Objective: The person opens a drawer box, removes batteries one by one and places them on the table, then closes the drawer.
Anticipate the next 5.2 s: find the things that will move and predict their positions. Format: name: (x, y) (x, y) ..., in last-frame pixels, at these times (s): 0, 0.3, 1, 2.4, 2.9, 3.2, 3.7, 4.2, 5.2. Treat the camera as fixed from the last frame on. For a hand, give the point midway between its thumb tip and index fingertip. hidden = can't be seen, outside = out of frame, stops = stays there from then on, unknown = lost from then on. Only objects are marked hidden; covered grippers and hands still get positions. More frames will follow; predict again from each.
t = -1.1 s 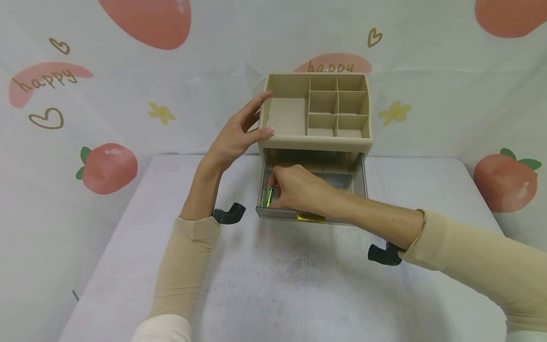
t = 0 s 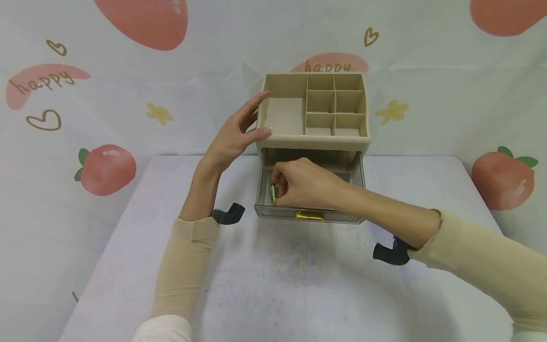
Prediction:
green and gold battery: (273, 193) (276, 191) (287, 180) (326, 168) (338, 168) (349, 168) (365, 169) (381, 170) (391, 176)
right hand: (274, 195) (275, 195) (286, 185) (325, 174) (339, 175) (349, 174) (367, 174) (383, 174) (393, 180)

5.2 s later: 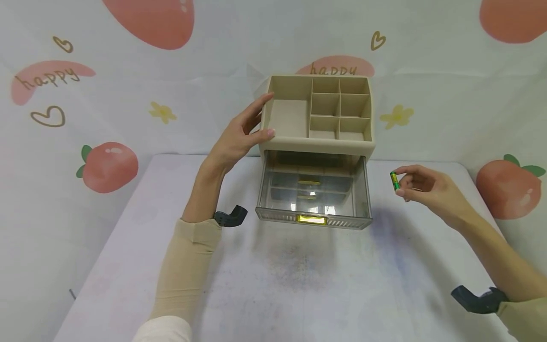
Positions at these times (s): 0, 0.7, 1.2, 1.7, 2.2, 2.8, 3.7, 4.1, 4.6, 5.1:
green and gold battery: (395, 181) (391, 189) (386, 194) (379, 204) (375, 209) hidden hidden hidden (370, 210) (370, 210)
right hand: (396, 185) (393, 191) (389, 197) (381, 206) (376, 211) (375, 214) (374, 213) (377, 209) (384, 211) (386, 220)

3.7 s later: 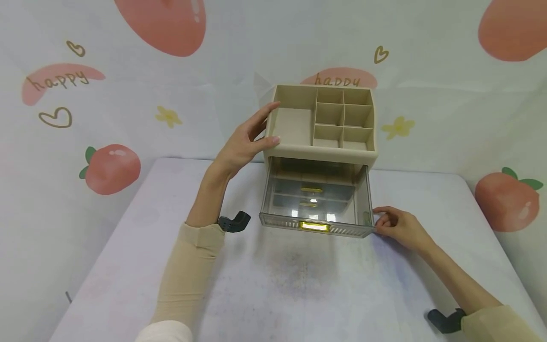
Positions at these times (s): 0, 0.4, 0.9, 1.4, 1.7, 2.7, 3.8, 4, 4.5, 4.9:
right hand: (374, 222) (378, 218) (385, 220) (387, 229) (379, 240) (363, 251) (326, 256) (321, 251) (316, 238) (313, 235)

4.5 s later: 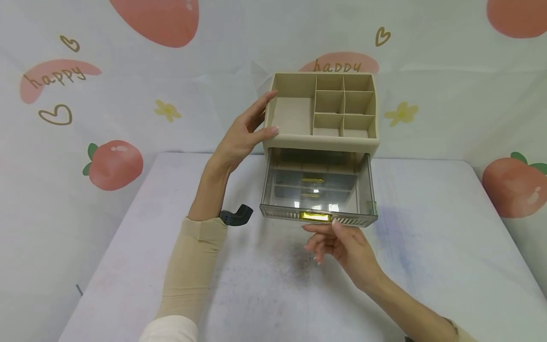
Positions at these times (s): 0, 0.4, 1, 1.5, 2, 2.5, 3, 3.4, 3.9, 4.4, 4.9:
clear plastic drawer with gold handle: (318, 194) (318, 194) (318, 191) (318, 185) (319, 178) (320, 173) (319, 167) (320, 164) (319, 160) stops
right hand: (317, 229) (314, 226) (319, 227) (316, 214) (315, 201) (314, 186) (315, 176) (315, 171) (315, 165) stops

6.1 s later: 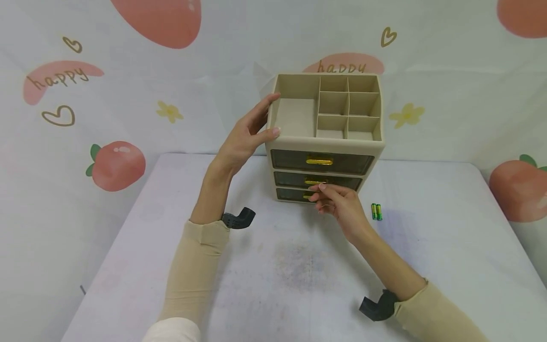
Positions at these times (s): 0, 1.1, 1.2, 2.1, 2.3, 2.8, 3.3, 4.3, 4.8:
clear plastic drawer with gold handle: (318, 181) (317, 181) (318, 182) (318, 182) (318, 184) (318, 187) (318, 192) (318, 202) (317, 208)
right hand: (313, 188) (308, 185) (308, 184) (308, 186) (309, 189) (309, 197) (310, 206) (309, 226) (309, 235)

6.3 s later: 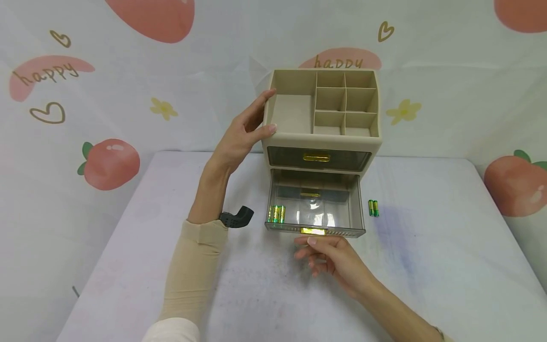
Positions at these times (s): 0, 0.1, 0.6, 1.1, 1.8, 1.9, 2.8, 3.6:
right hand: (298, 246) (296, 249) (296, 257) (301, 250) (300, 226) (299, 224) (293, 210) (284, 215)

